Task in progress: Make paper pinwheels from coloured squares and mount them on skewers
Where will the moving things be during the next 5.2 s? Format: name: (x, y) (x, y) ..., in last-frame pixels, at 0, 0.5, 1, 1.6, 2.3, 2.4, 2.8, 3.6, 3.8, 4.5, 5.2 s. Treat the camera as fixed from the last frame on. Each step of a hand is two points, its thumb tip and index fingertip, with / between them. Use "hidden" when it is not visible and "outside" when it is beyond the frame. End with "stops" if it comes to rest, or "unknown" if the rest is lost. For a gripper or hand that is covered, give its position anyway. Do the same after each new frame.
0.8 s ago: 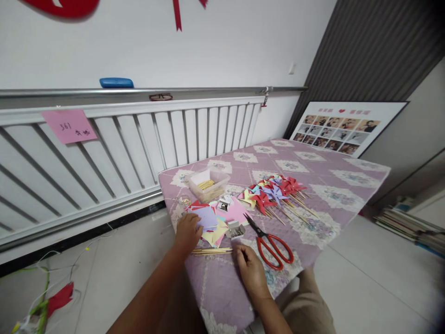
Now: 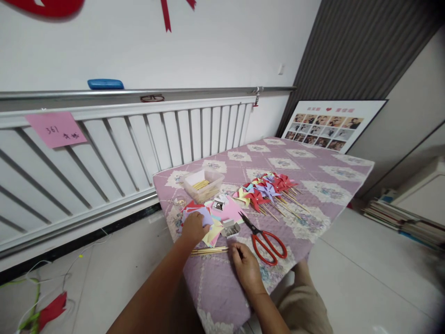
lavender paper square: (203, 216) (201, 216) (192, 213) (188, 219) (224, 260) (224, 260) (230, 263) (236, 255) (237, 254) (236, 255) (232, 260)
left hand: (207, 226)/(204, 222) (203, 220)/(203, 223) (197, 216)/(198, 221) (191, 216)/(194, 215) (216, 270)/(227, 272) (217, 271)/(227, 273) (219, 273)/(230, 277) (217, 264)/(210, 245) (219, 263)/(210, 246) (226, 266)/(215, 243) unknown
right hand: (234, 247)/(230, 248) (234, 248)/(231, 248) (233, 247)/(230, 247) (236, 246)/(231, 244) (234, 259)/(230, 257) (234, 260)/(230, 258) (236, 259)/(240, 245) (246, 255)/(250, 245) (247, 255)/(251, 245) (247, 256)/(248, 247) (240, 258)/(241, 250)

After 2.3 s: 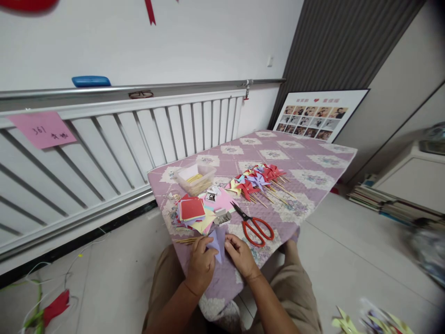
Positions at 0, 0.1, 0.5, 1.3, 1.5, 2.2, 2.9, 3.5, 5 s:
lavender paper square: (216, 244) (216, 245) (222, 246) (227, 239) (228, 238) (227, 239) (223, 244) (219, 243) (216, 241)
red-handled scissors: (252, 224) (252, 224) (252, 224) (252, 224) (252, 224) (252, 224) (252, 224) (252, 224) (243, 306)
left hand: (209, 253)/(219, 254) (209, 254)/(219, 255) (212, 255)/(222, 258) (210, 248)/(203, 232) (211, 247)/(203, 233) (218, 249)/(208, 230) unknown
right hand: (225, 242)/(222, 241) (225, 243)/(222, 242) (227, 242)/(231, 230) (236, 238)/(240, 230) (237, 238)/(241, 230) (236, 239)/(238, 231) (230, 241)/(231, 234) (237, 237)/(236, 235) (247, 313)/(234, 298)

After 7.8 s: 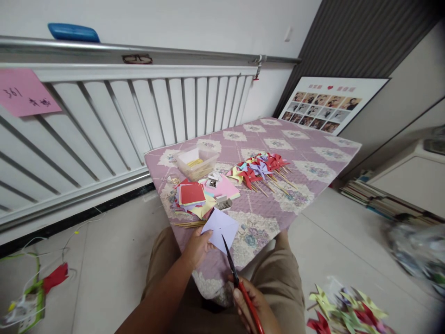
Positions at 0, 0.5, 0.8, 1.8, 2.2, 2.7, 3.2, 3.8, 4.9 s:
lavender paper square: (220, 229) (221, 229) (219, 229) (231, 244) (225, 258) (214, 236) (210, 232) stops
red-handled scissors: hidden (238, 285) (241, 290) (252, 261) (250, 270) (246, 283) (228, 293) (229, 292) (232, 290)
left hand: (215, 230)/(215, 225) (215, 231)/(216, 225) (214, 230)/(213, 225) (225, 252)/(225, 245) (222, 247)/(225, 244) (211, 230)/(209, 228) (206, 228)/(206, 225) (205, 229)/(206, 225) (209, 232)/(209, 230)

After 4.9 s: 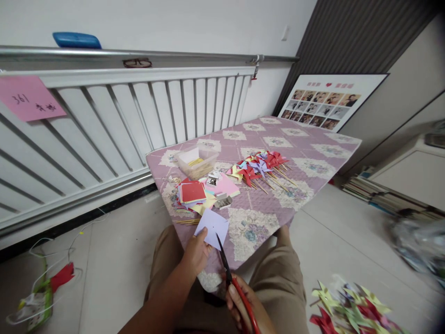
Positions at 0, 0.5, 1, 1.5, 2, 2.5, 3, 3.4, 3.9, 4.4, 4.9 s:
lavender paper square: (212, 228) (213, 228) (213, 228) (213, 228) (212, 228) (212, 228) (213, 229) (213, 230) (214, 231) (228, 263) (230, 261)
red-handled scissors: (232, 282) (233, 281) (233, 281) (233, 281) (232, 280) (233, 279) (233, 280) (235, 282) (255, 274) (259, 259) (258, 258)
left hand: (209, 227)/(210, 226) (210, 229)/(210, 226) (210, 229)/(211, 226) (210, 228)/(211, 226) (209, 228)/(211, 226) (210, 228)/(211, 225) (211, 228)/(211, 225) (210, 228)/(211, 225) (210, 230)/(211, 227) (223, 254)/(230, 253) (219, 247)/(229, 254)
right hand: (228, 284)/(223, 286) (229, 284)/(223, 280) (228, 287)/(223, 274) (228, 284)/(222, 276) (226, 284)/(222, 275) (226, 283)/(222, 278) (226, 285)/(223, 282) (231, 295)/(226, 279) (248, 276)/(244, 267) (250, 255)/(248, 243) (245, 253)/(249, 243)

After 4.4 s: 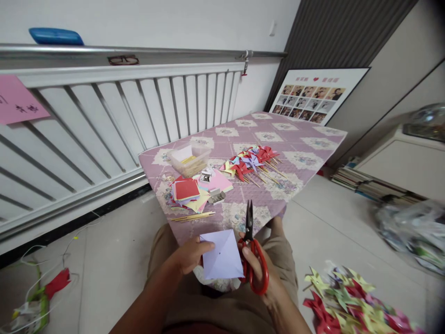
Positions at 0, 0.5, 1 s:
left hand: (216, 246)/(223, 245) (212, 239)/(222, 246) (226, 251)/(226, 242)

